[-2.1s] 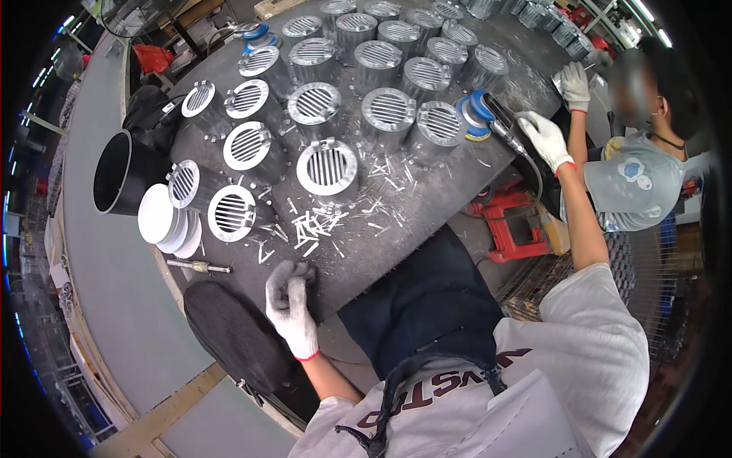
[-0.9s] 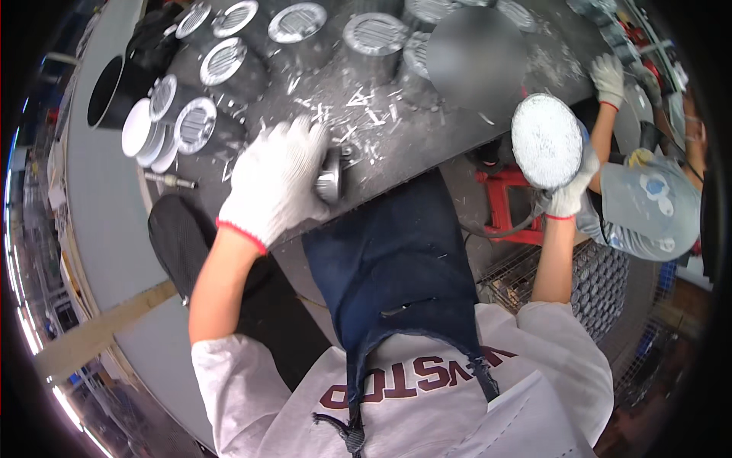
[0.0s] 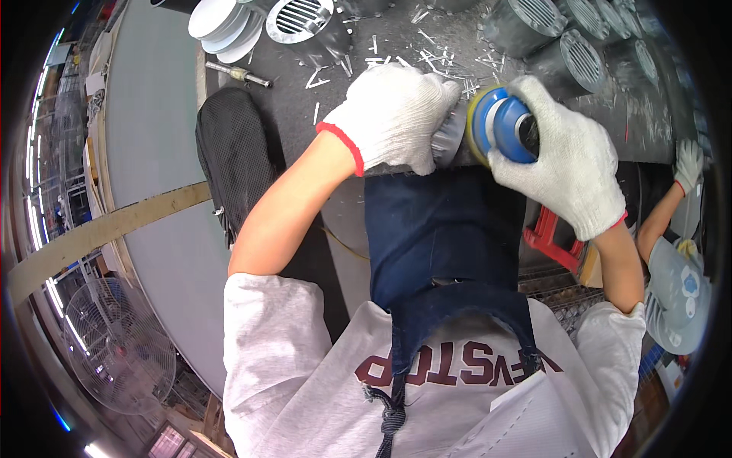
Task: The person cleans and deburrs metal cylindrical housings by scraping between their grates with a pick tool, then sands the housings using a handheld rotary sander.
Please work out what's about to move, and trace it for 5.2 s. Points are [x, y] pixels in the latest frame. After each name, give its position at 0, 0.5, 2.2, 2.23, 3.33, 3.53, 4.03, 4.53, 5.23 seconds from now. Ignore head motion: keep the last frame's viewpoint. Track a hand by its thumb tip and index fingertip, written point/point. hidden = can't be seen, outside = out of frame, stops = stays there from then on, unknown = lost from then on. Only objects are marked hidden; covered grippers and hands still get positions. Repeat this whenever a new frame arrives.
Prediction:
blue and yellow rotary sander: [506, 127] [547, 169] [517, 169] [523, 170] [505, 243] [529, 223] [552, 212] [522, 190] [537, 143]
grated metal cylindrical housing: [440, 133] [443, 132] [396, 122] [401, 124] [451, 152] [460, 132] [434, 127] [460, 143] [472, 141]
left hand: [420, 145]/[434, 103] [442, 132]/[453, 91] [391, 161]/[420, 78] [395, 161]/[426, 81] [446, 142]/[469, 115] [445, 127]/[469, 91] [436, 173]/[444, 83] [466, 183]/[475, 97] [473, 183]/[489, 93]
right hand: [506, 155]/[514, 93] [545, 194]/[565, 136] [521, 206]/[537, 141] [528, 211]/[545, 145] [517, 268]/[516, 208] [532, 255]/[544, 200] [560, 242]/[572, 185] [519, 223]/[544, 152] [539, 178]/[546, 109]

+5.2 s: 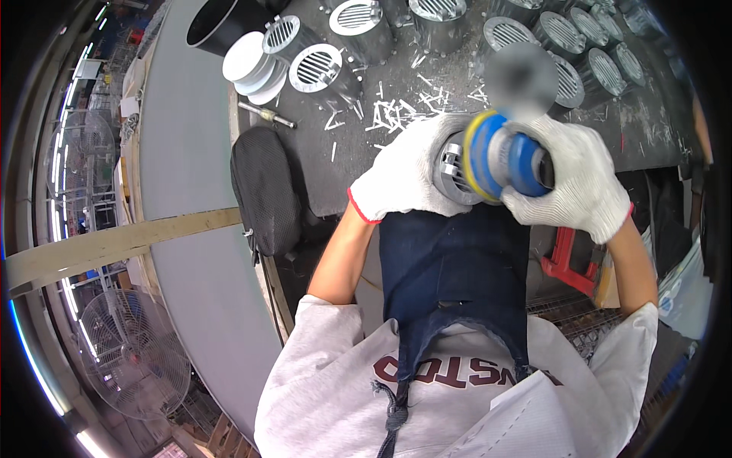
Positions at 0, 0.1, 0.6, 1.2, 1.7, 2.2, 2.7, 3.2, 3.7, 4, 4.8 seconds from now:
blue and yellow rotary sander: [508, 159] [498, 166] [499, 193] [496, 175] [494, 243] [535, 155] [541, 152] [542, 162] [504, 176] stops
grated metal cylindrical housing: [460, 167] [453, 162] [458, 163] [451, 167] [430, 155] [169, 141] [199, 138] stops
grated metal cylindrical housing: [324, 73] [324, 73] [324, 73] [324, 73] [324, 73] [324, 73] [324, 73] [373, 97] [445, 163] stops
left hand: [464, 204]/[471, 124] [462, 204]/[461, 122] [466, 200]/[463, 123] [458, 202]/[454, 125] [444, 200]/[433, 117] [184, 115]/[149, 143] [225, 111]/[193, 140] [387, 128]/[359, 70] [433, 172]/[438, 128] [433, 170]/[442, 129] [427, 182]/[442, 139]
right hand: [519, 192]/[517, 129] [506, 202]/[503, 134] [501, 222]/[514, 160] [512, 202]/[506, 140] [508, 278]/[509, 217] [569, 164]/[544, 138] [568, 153]/[544, 129] [570, 157]/[542, 128] [507, 194]/[513, 139] [495, 198]/[497, 142] [501, 205]/[507, 146]

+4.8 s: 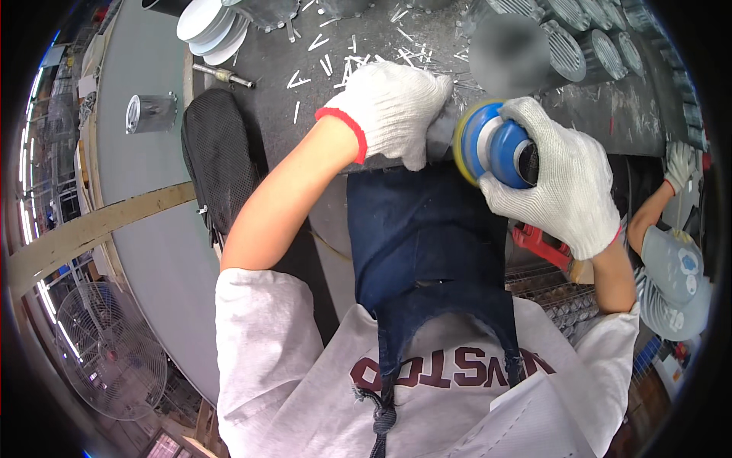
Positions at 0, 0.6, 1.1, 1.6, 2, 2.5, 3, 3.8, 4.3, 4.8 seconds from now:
blue and yellow rotary sander: [496, 145] [494, 137] [436, 111] [461, 101] [464, 118] [531, 159] [472, 84] [495, 153] [455, 153] [454, 156]
grated metal cylindrical housing: [436, 128] [435, 131] [370, 84] [388, 104] [349, 100] [419, 127] [412, 108] [435, 107] [406, 108] [411, 108]
left hand: [406, 148]/[426, 101] [416, 137]/[428, 96] [383, 135]/[397, 53] [391, 144]/[415, 65] [363, 158]/[371, 59] [407, 152]/[399, 103] [404, 139]/[395, 91] [428, 153]/[443, 72] [410, 157]/[414, 66] [417, 149]/[407, 72]
right hand: [496, 179]/[510, 115] [497, 168]/[507, 108] [455, 151]/[458, 80] [484, 142]/[479, 61] [488, 156]/[485, 81] [540, 189]/[554, 140] [471, 112]/[480, 56] [501, 169]/[513, 126] [461, 192]/[470, 120] [464, 195]/[465, 118]

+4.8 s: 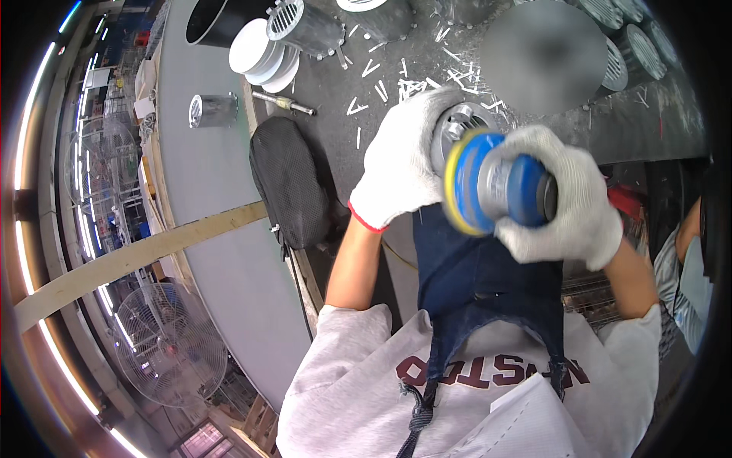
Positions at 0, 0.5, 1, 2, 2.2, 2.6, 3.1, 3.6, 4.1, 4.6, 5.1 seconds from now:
blue and yellow rotary sander: [500, 184] [497, 183] [496, 129] [587, 136] [584, 136] [577, 138] [575, 132] [567, 144] [587, 172] [533, 124] [580, 220]
grated metal cylindrical housing: [460, 135] [451, 152] [440, 157] [406, 162] [225, 136] [212, 169] [212, 159] stops
grated metal cylindrical housing: [307, 26] [307, 26] [307, 26] [307, 26] [307, 26] [307, 26] [292, 20] [289, 79] [471, 152] [474, 145] [501, 172]
left hand: [470, 172]/[453, 97] [468, 177]/[449, 110] [461, 179]/[436, 114] [419, 196]/[340, 114] [266, 129]/[210, 125] [215, 153]/[202, 189] [319, 9]/[259, 35] [338, 81]/[262, 52] [462, 185]/[452, 125] [464, 180]/[455, 124] [475, 176]/[499, 136]
right hand: [510, 221]/[507, 146] [513, 219]/[514, 153] [516, 160]/[506, 93] [622, 133]/[586, 99] [620, 137]/[583, 99] [612, 134]/[581, 111] [609, 131]/[579, 108] [603, 140]/[575, 116] [589, 194]/[596, 135] [532, 151]/[533, 84] [579, 241]/[597, 187]

